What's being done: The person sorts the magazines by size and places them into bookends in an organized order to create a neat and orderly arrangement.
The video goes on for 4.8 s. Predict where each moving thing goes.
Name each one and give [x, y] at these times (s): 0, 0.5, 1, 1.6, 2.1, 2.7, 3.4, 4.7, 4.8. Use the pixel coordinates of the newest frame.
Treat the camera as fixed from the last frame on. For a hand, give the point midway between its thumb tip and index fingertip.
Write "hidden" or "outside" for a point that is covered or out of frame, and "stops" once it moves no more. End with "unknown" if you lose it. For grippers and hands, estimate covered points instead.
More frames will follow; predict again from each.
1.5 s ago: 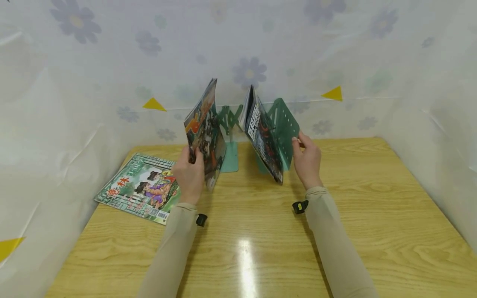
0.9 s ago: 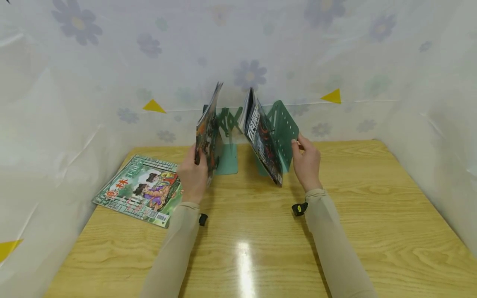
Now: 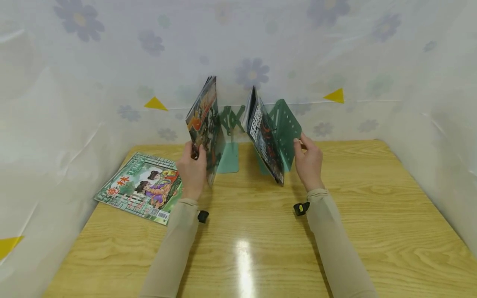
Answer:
left hand: [203, 145] [205, 143] [203, 147] [201, 154] [185, 158] [188, 161] [177, 163] [134, 183] [130, 186]

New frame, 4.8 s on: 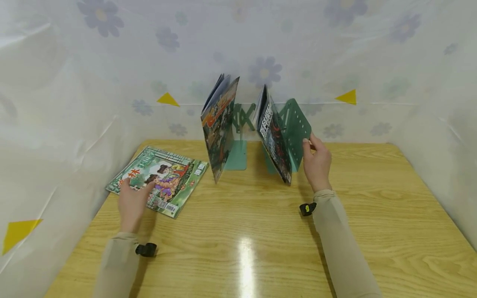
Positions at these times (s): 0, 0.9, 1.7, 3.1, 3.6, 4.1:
left hand: [141, 179] [127, 188] [121, 187] [140, 176] [147, 177] [146, 178]

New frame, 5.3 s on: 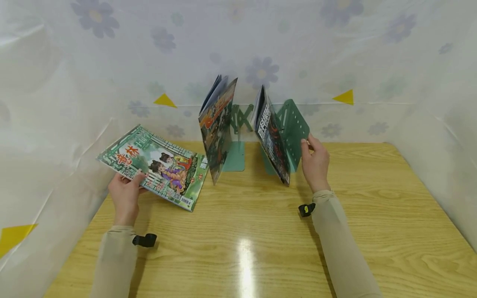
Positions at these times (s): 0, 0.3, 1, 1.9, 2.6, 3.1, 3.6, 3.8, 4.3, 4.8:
green illustrated magazine with red title: [155, 167] [153, 162] [156, 154] [156, 157] [157, 162] [156, 165] [155, 169] [158, 172] [158, 172] [161, 174]
left hand: [143, 170] [142, 166] [148, 163] [150, 167] [149, 175] [147, 181] [142, 188] stops

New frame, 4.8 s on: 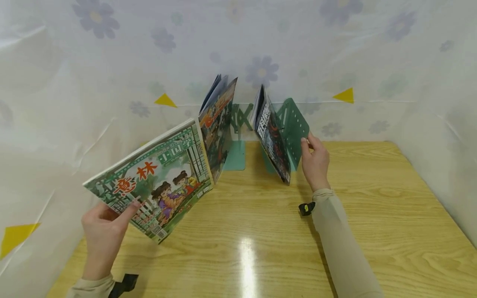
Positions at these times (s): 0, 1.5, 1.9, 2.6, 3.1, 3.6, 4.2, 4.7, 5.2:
green illustrated magazine with red title: [158, 178] [190, 165] [191, 166] [202, 161] [211, 156] [211, 151] [213, 146] [216, 143] [219, 138]
left hand: [137, 195] [178, 187] [179, 185] [191, 177] [200, 172] [203, 165] [208, 160] [215, 155] [219, 148]

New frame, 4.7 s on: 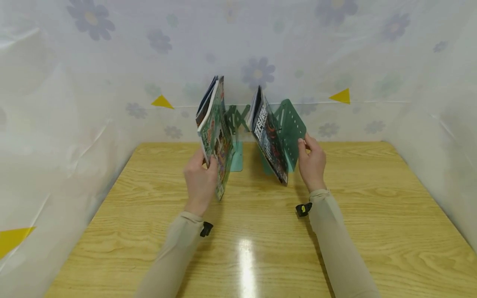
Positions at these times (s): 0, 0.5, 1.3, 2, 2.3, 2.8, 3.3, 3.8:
green illustrated magazine with red title: [216, 140] [218, 136] [221, 131] stops
left hand: [215, 152] [219, 145] [221, 136] [220, 134] [220, 135] [221, 139] [221, 145] [219, 152]

